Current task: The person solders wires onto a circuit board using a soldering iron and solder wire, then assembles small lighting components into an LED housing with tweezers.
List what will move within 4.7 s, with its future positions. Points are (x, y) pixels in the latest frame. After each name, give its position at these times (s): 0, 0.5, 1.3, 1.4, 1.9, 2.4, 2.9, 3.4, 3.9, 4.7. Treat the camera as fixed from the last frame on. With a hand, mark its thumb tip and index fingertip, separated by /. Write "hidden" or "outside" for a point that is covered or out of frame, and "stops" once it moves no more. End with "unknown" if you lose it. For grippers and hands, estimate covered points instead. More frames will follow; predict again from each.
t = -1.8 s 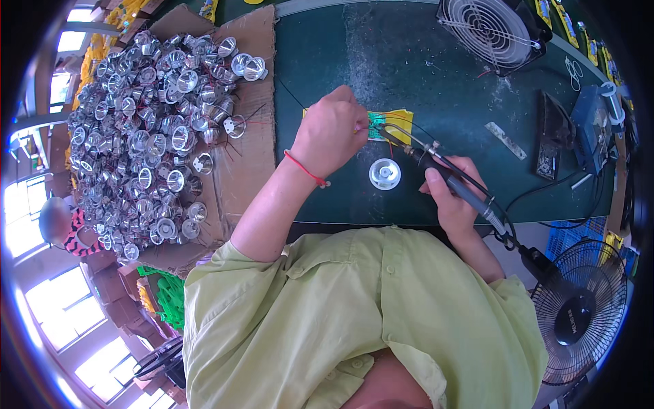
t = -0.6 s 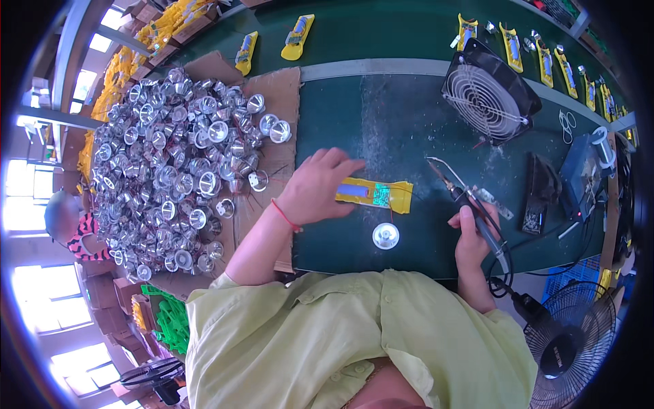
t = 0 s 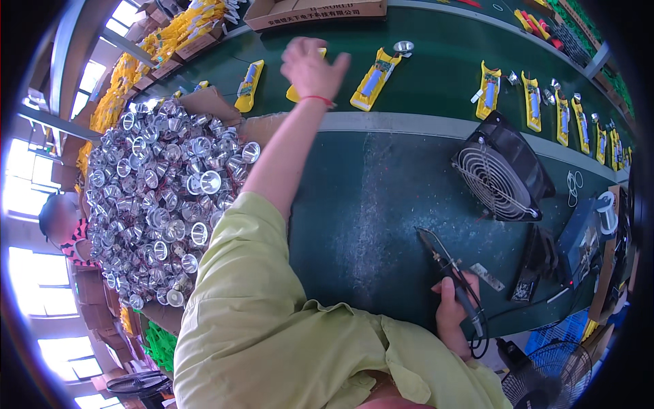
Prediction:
soldering iron with solder feeder: (458, 286) (457, 271) (420, 305) (411, 302) (405, 299) (415, 299) (412, 303) (420, 302) (440, 303) (446, 310)
yellow housing with battery and circuit board: (306, 78) (337, 190) (354, 239) (354, 239) (354, 239) (354, 239) (354, 239) (354, 239) (354, 239) (362, 252)
left hand: (340, 62)/(314, 48) (345, 220)/(328, 199) (322, 251)/(316, 250) (333, 254)/(327, 251) (342, 254)/(334, 251) (335, 255)/(331, 253) (337, 260)/(334, 256) (343, 257)/(337, 253) (318, 234)/(334, 217) (360, 259)/(359, 253)
right hand: (445, 279)/(454, 272) (451, 271)/(457, 265) (409, 300)/(419, 289) (394, 297)/(406, 287) (386, 292)/(394, 283) (399, 296)/(410, 284) (396, 300)/(406, 289) (402, 296)/(411, 287) (430, 297)/(438, 288) (433, 305)/(443, 295)

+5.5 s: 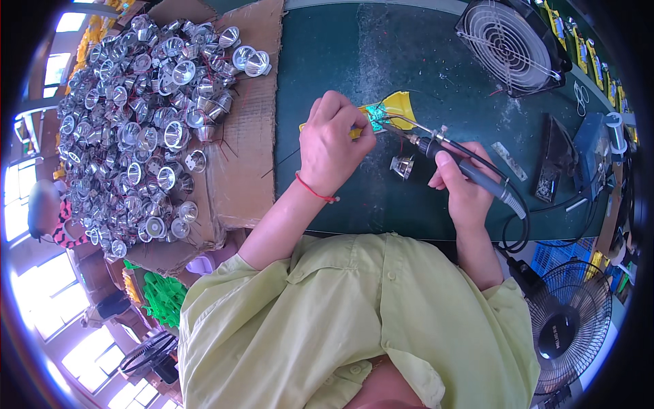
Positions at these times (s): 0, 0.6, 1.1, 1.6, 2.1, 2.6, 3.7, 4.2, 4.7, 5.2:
soldering iron with solder feeder: (463, 167) (464, 172) (467, 169) (461, 170) (506, 196) (522, 241) (461, 186) (473, 178) (469, 181) (449, 194)
yellow housing with battery and circuit board: (365, 117) (366, 116) (366, 118) (365, 118) (381, 117) (385, 118) outside stops
yellow housing with battery and circuit board: outside outside outside outside outside outside outside (368, 106) stops
silver LED reflector cup with wires: (257, 63) (257, 63) (257, 63) (257, 63) (257, 63) (257, 63) (257, 63) (257, 63) (262, 63) (317, 164)
left hand: (362, 126)/(359, 124) (362, 125)/(358, 123) (363, 129)/(359, 127) (363, 128)/(359, 127) (362, 128)/(358, 125) (353, 128)/(349, 118) outside (319, 117)/(292, 89) (249, 79)/(254, 76) (327, 138)/(325, 141)
right hand: (440, 156)/(445, 150) (443, 161)/(450, 150) (442, 156)/(448, 149) (439, 159)/(445, 150) (495, 186)/(501, 177) (520, 225)/(531, 223) (443, 181)/(454, 167) (460, 171)/(466, 159) (457, 175)/(464, 162) (431, 185)/(440, 169)

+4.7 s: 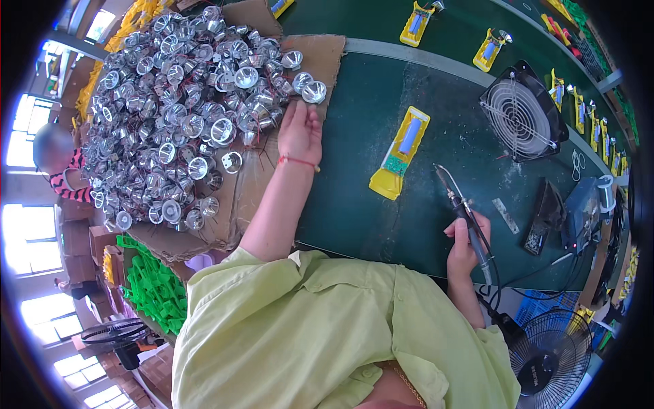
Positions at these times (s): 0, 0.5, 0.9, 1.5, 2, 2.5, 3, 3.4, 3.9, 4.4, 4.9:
soldering iron with solder feeder: (469, 227) (453, 234) (444, 221) (449, 218) (459, 221) (458, 228) (455, 226) (449, 224) (463, 229) (486, 235) (512, 239)
yellow housing with battery and circuit board: (401, 152) (401, 152) (401, 152) (401, 152) (401, 152) (401, 152) (401, 152) (401, 152) (401, 152) (401, 152) (404, 169)
silver LED reflector cup with wires: (314, 92) (346, 192) hidden hidden hidden (359, 194) hidden hidden hidden (404, 212) (404, 212)
left hand: (300, 103)/(304, 101) (360, 172)/(356, 174) (377, 173)/(370, 173) (376, 171)/(368, 173) (377, 170)/(369, 173) (373, 176)/(368, 173) (372, 174)/(370, 167) (383, 174)/(379, 170) (385, 172)/(380, 169) (374, 136)/(397, 121) (387, 179)/(393, 161)
right hand: (461, 221)/(467, 211) (439, 225)/(448, 213) (427, 211)/(435, 205) (436, 210)/(443, 203) (444, 209)/(449, 202) (445, 218)/(451, 210) (441, 218)/(448, 211) (432, 215)/(440, 210) (450, 219)/(456, 211) (477, 224)/(481, 218) (507, 231)/(511, 223)

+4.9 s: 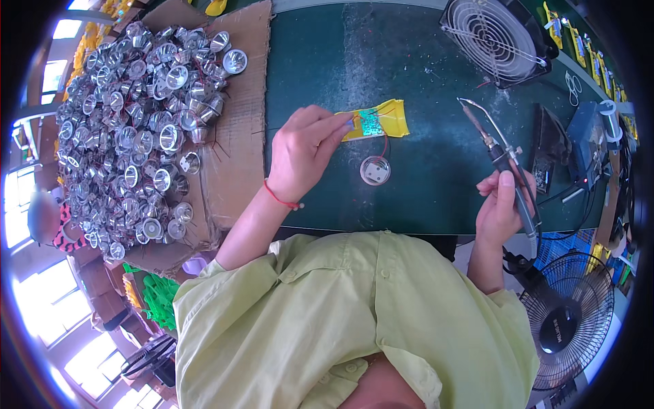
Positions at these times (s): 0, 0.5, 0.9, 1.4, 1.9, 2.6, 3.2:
soldering iron with solder feeder: (511, 182) (449, 182) (452, 175) (472, 186) (486, 173) (455, 165) (467, 163)
yellow housing with battery and circuit board: (358, 123) (357, 123) (357, 124) (358, 125) (343, 97) outside outside
yellow housing with battery and circuit board: (216, 6) (216, 6) (216, 6) (216, 6) (216, 6) outside (334, 104)
silver LED reflector cup with wires: (375, 170) (375, 170) (375, 170) (375, 170) (381, 139) outside outside
left hand: (348, 137)/(348, 116) (357, 130)/(355, 125) (357, 134)/(355, 128) (356, 134)/(354, 129) (316, 126)/(317, 95) (249, 5)/(229, 1) (336, 142)/(309, 97)
right hand: (503, 174)/(507, 163) (430, 174)/(439, 162) (429, 166)/(435, 156) (452, 171)/(458, 161) (475, 164)/(480, 155) (438, 160)/(445, 156) (443, 147)/(446, 144)

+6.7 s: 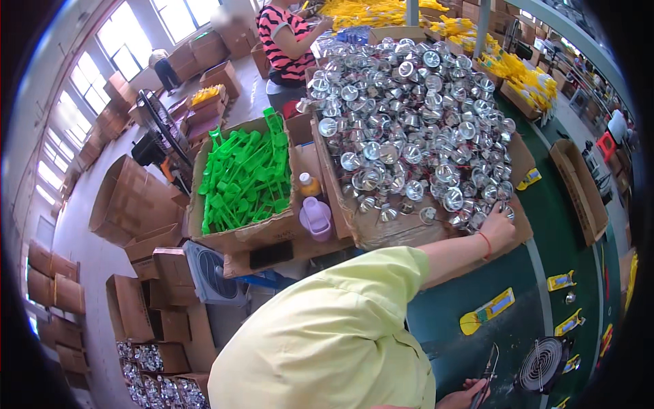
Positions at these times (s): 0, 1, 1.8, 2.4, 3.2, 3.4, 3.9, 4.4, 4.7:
soldering iron with solder feeder: (484, 387) (469, 376) (463, 371) (465, 374) (466, 378) (471, 371) (467, 370) (470, 375) (467, 391)
silver LED reflector cup with wires: (507, 213) hidden hidden hidden hidden hidden (450, 316) (451, 315) (451, 326)
left hand: (509, 235)/(506, 235) (467, 300)/(463, 299) (466, 310)/(461, 307) (465, 311)/(460, 307) (468, 313)/(462, 309) (471, 310)/(464, 306) (464, 313)/(458, 310) (466, 311)/(458, 308) (473, 298)/(476, 291)
right hand: (487, 379)/(473, 381) (468, 363)/(475, 363) (463, 357)/(467, 358) (466, 357)/(471, 358) (467, 358)/(472, 359) (472, 356)/(475, 356) (469, 353)/(471, 353) (473, 362)/(475, 362) (471, 378)/(473, 377)

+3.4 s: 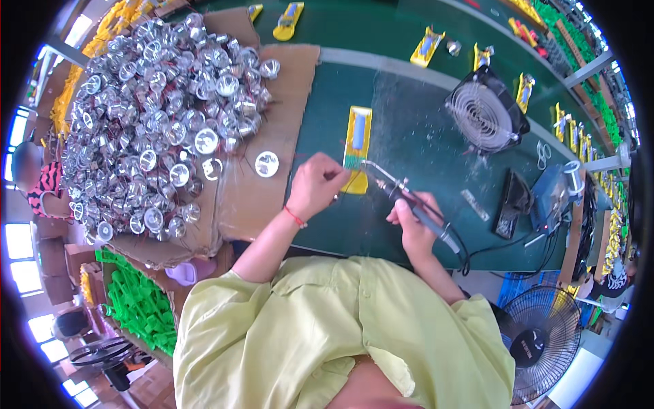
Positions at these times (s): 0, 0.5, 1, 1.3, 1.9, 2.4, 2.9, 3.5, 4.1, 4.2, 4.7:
soldering iron with solder feeder: (419, 213) (415, 215) (425, 214) (444, 224) (476, 229) (429, 239) (424, 240) (420, 239) (443, 236) (447, 232) (456, 225)
yellow housing with battery and circuit board: (358, 149) (358, 149) (358, 149) (358, 149) (361, 176) (362, 176) (365, 183) (366, 183) (366, 181) (367, 181) (368, 96)
silver LED reflector cup with wires: hidden (333, 205) (333, 202) (346, 209) (346, 209) (346, 209) (346, 209) (346, 209) (346, 209) (346, 209) (414, 108)
left hand: (346, 173)/(338, 176) (345, 182)/(338, 186) (344, 178)/(336, 184) (333, 164)/(329, 155) (352, 195)/(352, 175) (356, 188)/(358, 181) (357, 183)/(353, 183) (357, 183)/(353, 183) (356, 184)/(353, 182) (356, 186)/(354, 182) (350, 118)/(344, 100)
right hand: (400, 203)/(405, 197) (395, 204)/(399, 198) (411, 204)/(414, 199) (431, 213)/(433, 207) (469, 223)/(472, 217) (416, 235)/(423, 226) (407, 231)/(414, 225) (402, 232)/(409, 226) (430, 228)/(436, 220) (436, 224)/(442, 217) (445, 214)/(452, 209)

